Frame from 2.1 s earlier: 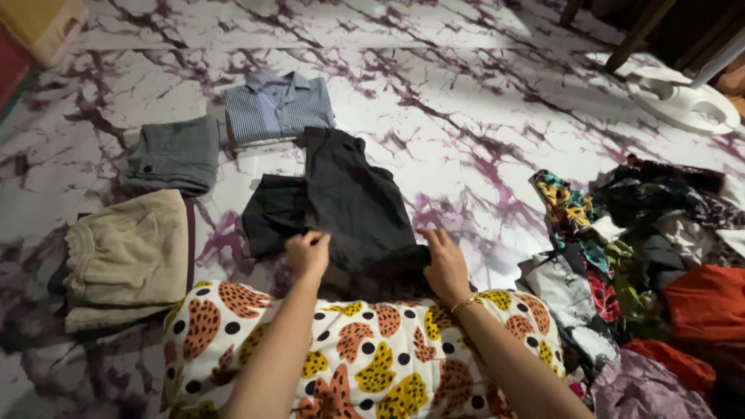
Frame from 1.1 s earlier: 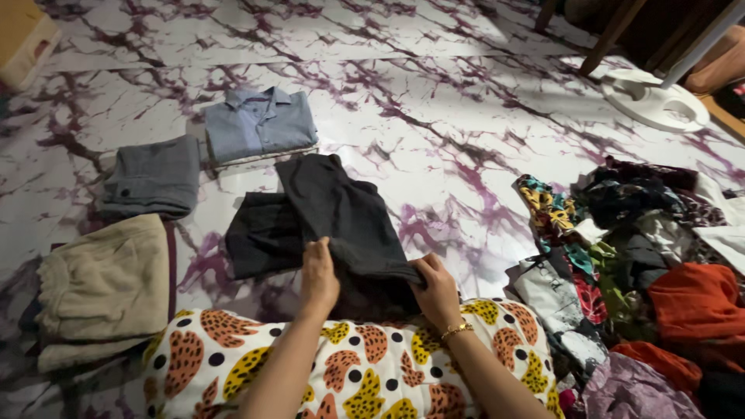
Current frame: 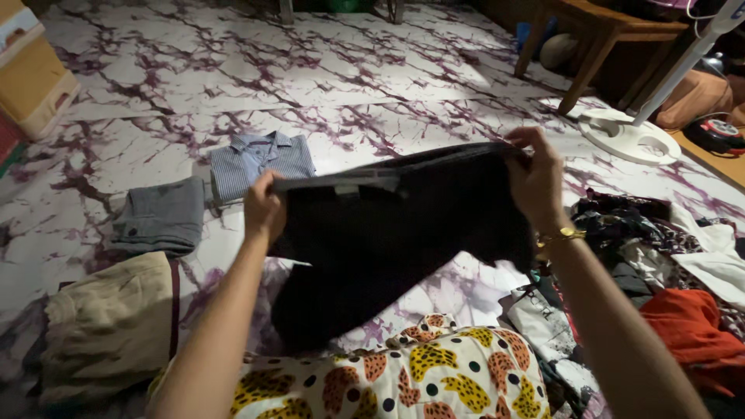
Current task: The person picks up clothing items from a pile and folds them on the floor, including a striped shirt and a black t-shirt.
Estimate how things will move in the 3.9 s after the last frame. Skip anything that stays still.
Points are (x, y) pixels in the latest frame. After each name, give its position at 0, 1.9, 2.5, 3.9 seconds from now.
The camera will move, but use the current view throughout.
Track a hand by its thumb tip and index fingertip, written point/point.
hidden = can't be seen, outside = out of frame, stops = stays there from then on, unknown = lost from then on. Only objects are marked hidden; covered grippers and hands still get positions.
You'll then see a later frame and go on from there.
black t-shirt: (378, 233) (487, 109) (359, 240) (363, 243)
left hand: (281, 182)/(284, 180) (341, 28)/(344, 18) (328, 285)/(324, 283) (252, 304)/(261, 298)
right hand: (511, 156)/(509, 137) (617, 144)/(609, 145) (365, 305)/(363, 285) (470, 292)/(470, 285)

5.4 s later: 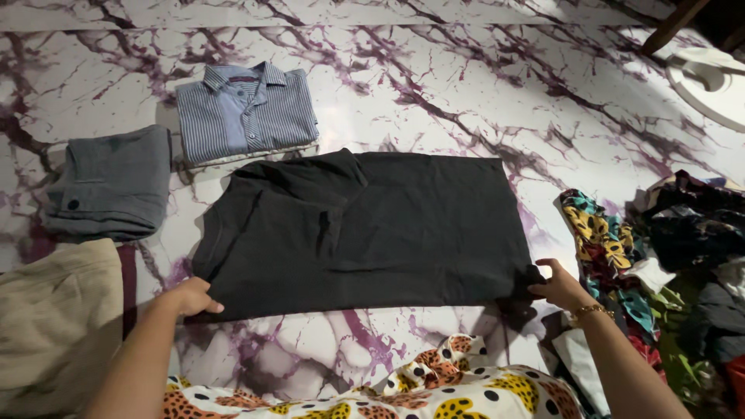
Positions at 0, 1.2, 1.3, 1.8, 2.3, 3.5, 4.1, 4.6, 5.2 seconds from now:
black t-shirt: (367, 236) (357, 249) (358, 250) (357, 270) (359, 261) (350, 243) (353, 283) stops
left hand: (218, 310)/(205, 291) (209, 319)/(190, 304) (201, 331)/(182, 321) (198, 309)/(186, 297) (289, 246)/(303, 211) (202, 145)/(204, 135) (231, 254)/(212, 243) (212, 225)/(197, 221) (287, 239)/(271, 205)
right hand: (531, 290)/(537, 264) (472, 323)/(476, 283) (473, 327)/(480, 285) (477, 320)/(492, 302) (478, 254)/(487, 221) (480, 188)/(485, 175) (489, 263)/(488, 236) (472, 251)/(484, 233) (498, 260)/(515, 238)

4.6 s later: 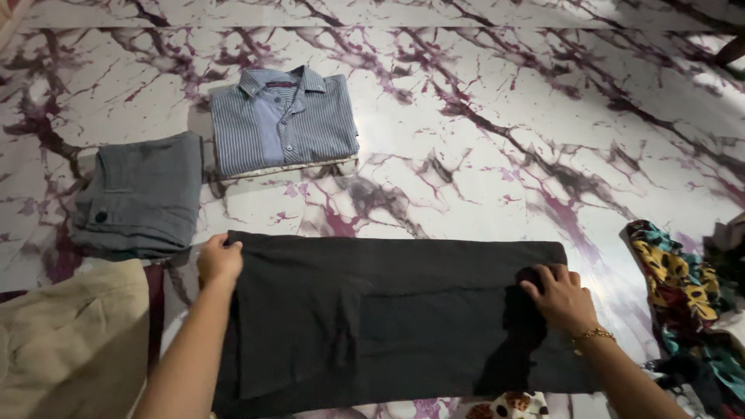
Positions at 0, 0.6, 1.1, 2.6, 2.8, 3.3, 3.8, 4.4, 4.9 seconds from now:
black t-shirt: (396, 320) (391, 319) (370, 304) (337, 316) (337, 314) (337, 329) (369, 287) (396, 286) (392, 277)
left hand: (240, 242)/(225, 236) (319, 264)/(304, 225) (515, 265)/(521, 236) (394, 264)/(389, 238) (394, 271)/(382, 232) (436, 332)/(408, 296) (444, 330)/(447, 289) (382, 339)/(357, 320) (379, 328)/(363, 336)
right hand: (524, 287)/(537, 267) (553, 298)/(574, 274) (556, 337)/(581, 325) (388, 356)/(398, 311) (380, 344)/(388, 317) (425, 298)/(430, 265) (460, 304)/(480, 274) (481, 348)/(502, 318) (427, 402)/(426, 369)

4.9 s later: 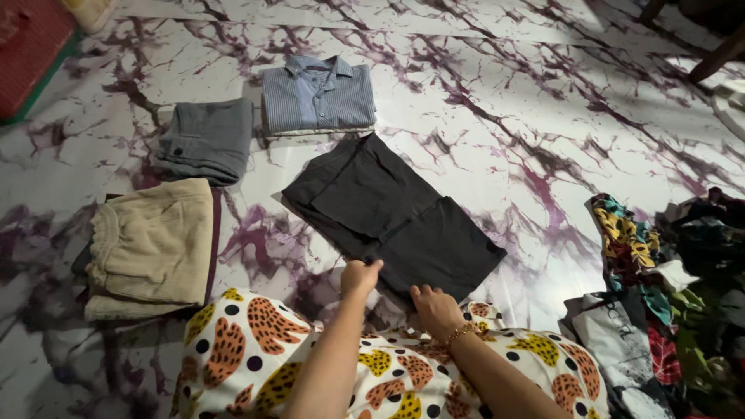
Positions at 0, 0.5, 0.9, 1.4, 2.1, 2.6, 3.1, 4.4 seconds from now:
black t-shirt: (393, 221) (369, 235) (371, 237) (369, 244) (370, 237) (369, 236) (372, 238) (386, 247)
left hand: (380, 263)/(367, 271) (323, 270)/(308, 269) (348, 295)/(331, 288) (357, 270)/(345, 270) (344, 260)/(333, 256) (336, 255)/(320, 255) (350, 301)/(334, 303) (409, 322)/(404, 315)
right hand: (415, 317)/(416, 292) (388, 279)/(389, 263) (450, 280)/(456, 275) (431, 261)/(441, 256) (431, 247)/(436, 242) (436, 248)/(442, 238) (449, 276)/(455, 261) (481, 294)/(478, 290)

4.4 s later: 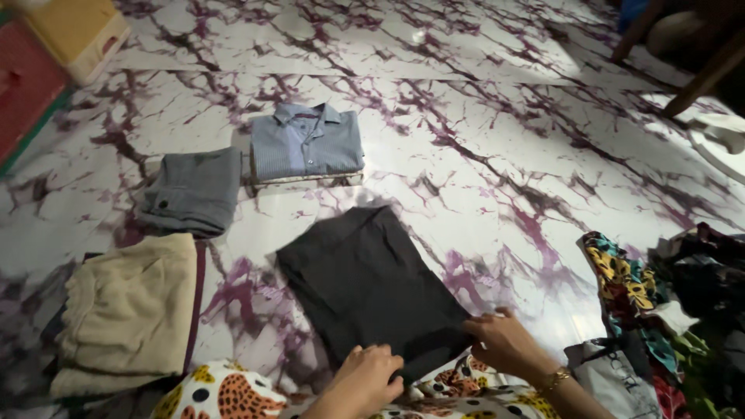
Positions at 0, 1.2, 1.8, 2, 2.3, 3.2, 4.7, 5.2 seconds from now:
black t-shirt: (375, 297) (367, 291) (378, 302) (382, 299) (383, 309) (406, 204) (385, 269) (387, 268)
left hand: (400, 382)/(394, 373) (341, 322)/(321, 333) (367, 346)/(350, 354) (366, 336)/(354, 347) (360, 347)/(348, 354) (359, 142)/(332, 125) (344, 294)/(343, 298) (392, 296)/(382, 266)
right hand: (475, 345)/(471, 340) (416, 271)/(428, 259) (433, 294)/(448, 298) (445, 283)/(447, 295) (440, 308)/(457, 311) (482, 149)/(482, 143) (444, 296)/(441, 284) (403, 276)/(403, 258)

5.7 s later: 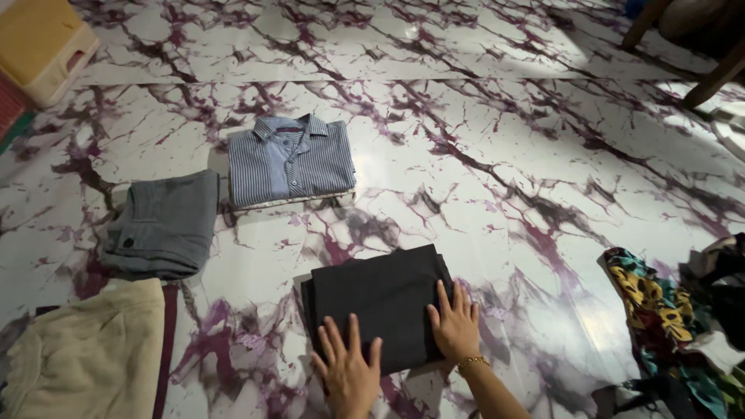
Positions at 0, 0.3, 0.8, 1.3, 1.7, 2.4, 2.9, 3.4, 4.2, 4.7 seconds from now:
black t-shirt: (378, 308) (383, 319) (510, 288) (421, 340) (413, 336) (403, 344) (396, 340) (329, 222) (282, 168) (282, 166)
left hand: (378, 336)/(349, 310) (375, 344)/(367, 309) (449, 302)/(447, 274) (342, 343)/(330, 347) (359, 367)/(349, 360) (349, 361)/(319, 360) (338, 349)/(334, 330) (273, 233)/(265, 213) (229, 203)/(215, 190) (293, 215)/(289, 177)
right hand: (428, 306)/(441, 278) (432, 315)/(446, 305) (518, 265)/(528, 225) (381, 375)/(384, 333) (478, 352)/(492, 341) (454, 363)/(479, 353) (462, 362)/(456, 358) (396, 234)/(387, 213) (354, 184)/(345, 170) (310, 221)/(306, 180)

